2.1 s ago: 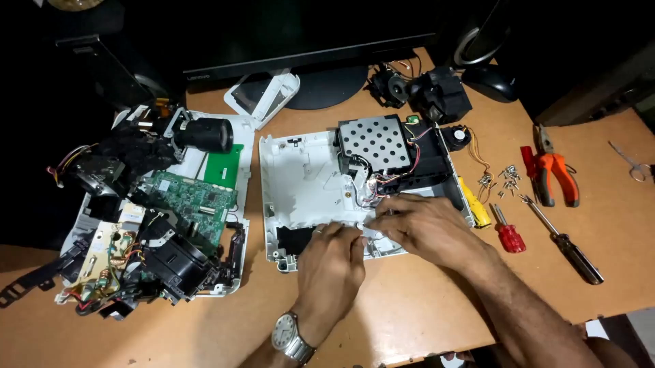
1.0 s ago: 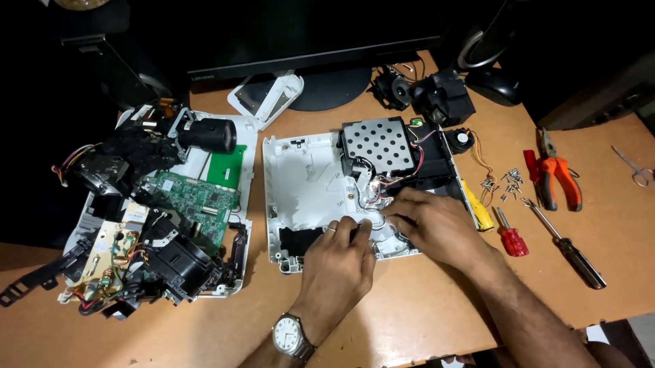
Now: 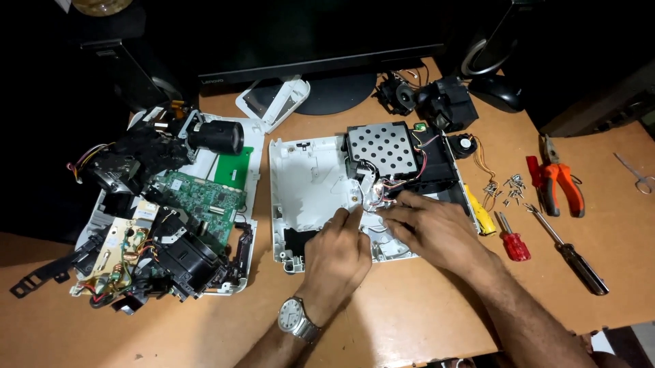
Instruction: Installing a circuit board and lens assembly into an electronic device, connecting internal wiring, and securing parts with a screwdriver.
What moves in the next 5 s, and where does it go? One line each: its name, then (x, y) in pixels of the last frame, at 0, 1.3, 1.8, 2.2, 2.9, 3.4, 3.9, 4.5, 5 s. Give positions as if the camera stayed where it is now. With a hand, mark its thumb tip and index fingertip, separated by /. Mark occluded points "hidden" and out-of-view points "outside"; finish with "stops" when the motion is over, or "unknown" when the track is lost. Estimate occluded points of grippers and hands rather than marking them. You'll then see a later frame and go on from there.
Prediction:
black and white internal wire: (372, 214) (376, 218) (376, 220) (377, 220) stops
left hand: (361, 235)/(360, 205) (354, 233)/(365, 212) (359, 232)/(367, 215) (359, 233)/(367, 216) (360, 234)/(370, 213) (361, 234)/(374, 218) stops
right hand: (389, 224)/(380, 209) (390, 218)/(396, 213) (385, 218)/(397, 213) (386, 221)/(399, 216) (386, 219)/(399, 216) (388, 217)/(399, 211) (388, 217)/(399, 213) (385, 213)/(398, 211) (393, 219)/(403, 218)

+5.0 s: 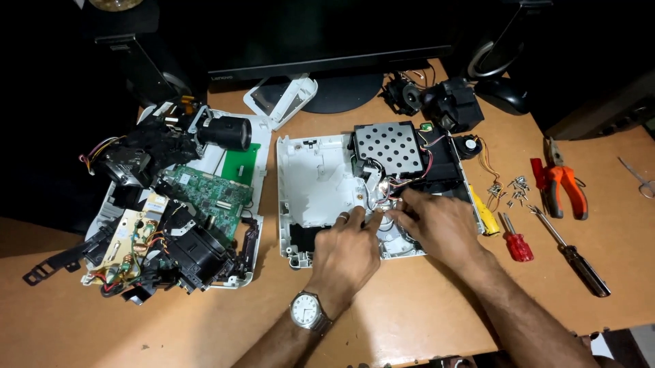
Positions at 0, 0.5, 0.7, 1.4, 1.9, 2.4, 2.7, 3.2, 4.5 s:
left hand: (368, 235)/(381, 213) (369, 238)/(378, 214) (366, 237)/(378, 215) (367, 237)/(379, 215) (362, 234)/(374, 211) (353, 232)/(362, 206) (358, 242)/(365, 215) (352, 231)/(368, 209) (325, 215)/(332, 207)
right hand: (398, 217)/(408, 216) (401, 222)/(402, 216) (398, 221)/(396, 220) (400, 218)/(395, 217) (402, 218)/(397, 215) (400, 219)/(400, 216) (425, 194)/(420, 190) (442, 175)/(444, 163) (457, 163)/(461, 154)

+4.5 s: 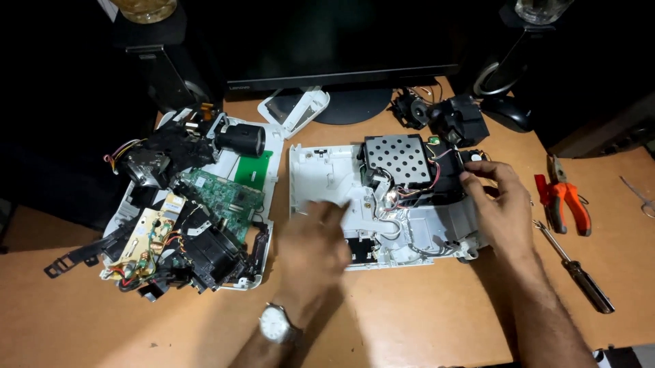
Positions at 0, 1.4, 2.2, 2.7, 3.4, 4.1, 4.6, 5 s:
yellow and green power circuit board: (146, 238) (146, 238) (146, 238) (146, 238) (162, 209) (174, 208) (91, 176) (345, 191)
left hand: (337, 221)/(343, 213) (298, 193)/(304, 177) (318, 206)/(311, 184) (368, 237)/(366, 223) (152, 227)/(143, 209) (139, 219)/(146, 210) (40, 217)/(36, 202) (299, 207)/(313, 192)
right hand: (465, 176)/(468, 167) (471, 167)/(477, 158) (471, 169)/(474, 163) unknown

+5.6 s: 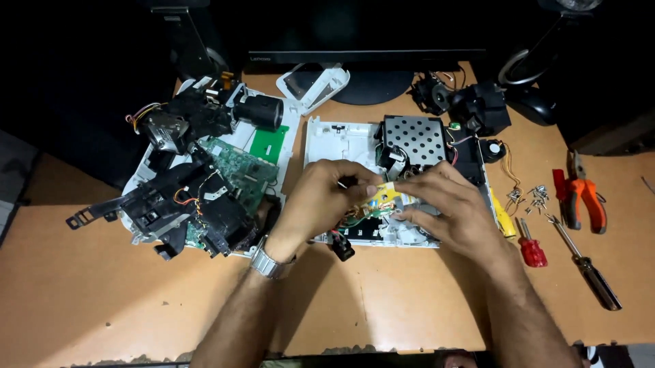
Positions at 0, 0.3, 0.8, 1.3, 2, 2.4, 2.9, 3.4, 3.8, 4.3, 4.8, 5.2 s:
yellow and green power circuit board: (381, 199) (394, 166) (393, 160) (388, 158) (398, 157) (399, 160) (411, 164) (410, 166) (405, 168) stops
left hand: (373, 186)/(378, 179) (332, 148)/(353, 139) (353, 163)/(355, 146) (342, 160)/(343, 135) (358, 171)/(351, 135) (357, 177)/(357, 136) (369, 182)/(374, 144) (375, 182)/(370, 145) (362, 174)/(365, 150) (353, 172)/(362, 148) (350, 171)/(361, 149) (356, 170)/(361, 150)
right hand: (397, 212)/(391, 187) (416, 185)/(424, 160) (413, 179)/(428, 149) (428, 170)/(421, 155) (426, 173)/(434, 147) (427, 175)/(438, 153) (426, 174)/(449, 151) (438, 167)/(449, 150) (453, 162)/(447, 151) stops

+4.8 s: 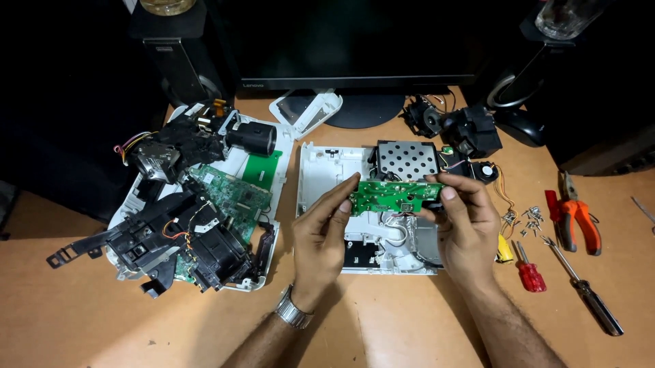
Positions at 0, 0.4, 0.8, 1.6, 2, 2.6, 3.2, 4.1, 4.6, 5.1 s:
yellow and green power circuit board: (395, 196) (396, 197) (393, 198) (393, 198) (385, 207) (381, 209) (390, 215) (385, 214) stops
left hand: (345, 203)/(356, 180) (350, 202)/(355, 181) (342, 200)/(352, 179) (345, 200)/(351, 183) (351, 200)/(352, 187) (364, 204)/(353, 185) (358, 201)/(360, 188) (348, 198)/(353, 185) (351, 200)/(355, 188) (362, 205)/(361, 184)
right hand: (450, 191)/(445, 177) (448, 193)/(445, 179) (446, 194)/(442, 179) (442, 195)/(438, 180) (429, 203)/(429, 188) (422, 202)/(425, 190) (403, 212)/(414, 192) (415, 207)/(412, 188) (411, 208)/(409, 191) (420, 202)/(413, 189)

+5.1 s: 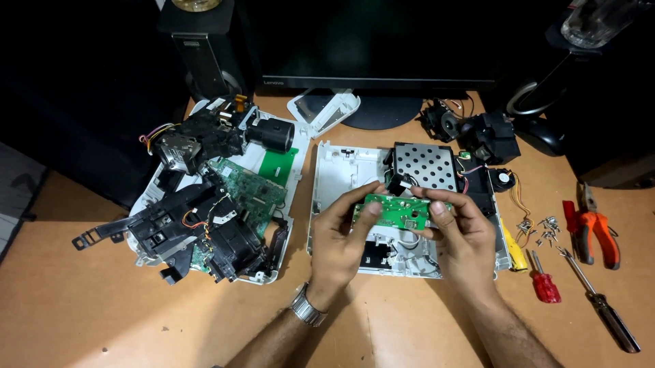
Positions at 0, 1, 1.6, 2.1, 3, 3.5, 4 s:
yellow and green power circuit board: (401, 213) (403, 212) (406, 210) (405, 211) (412, 202) (413, 201) (391, 205)
left hand: (378, 204)/(378, 183) (351, 211)/(380, 183) (383, 220)/(385, 180) (381, 214)/(385, 178) (362, 198)/(375, 171) (382, 209)/(378, 180) (358, 197)/(355, 191)
right hand: (435, 204)/(428, 191) (440, 204)/(434, 190) (445, 202)/(439, 189) (445, 203)/(437, 189) (440, 207)/(441, 183) (460, 197)/(448, 202) (429, 198)/(426, 216)

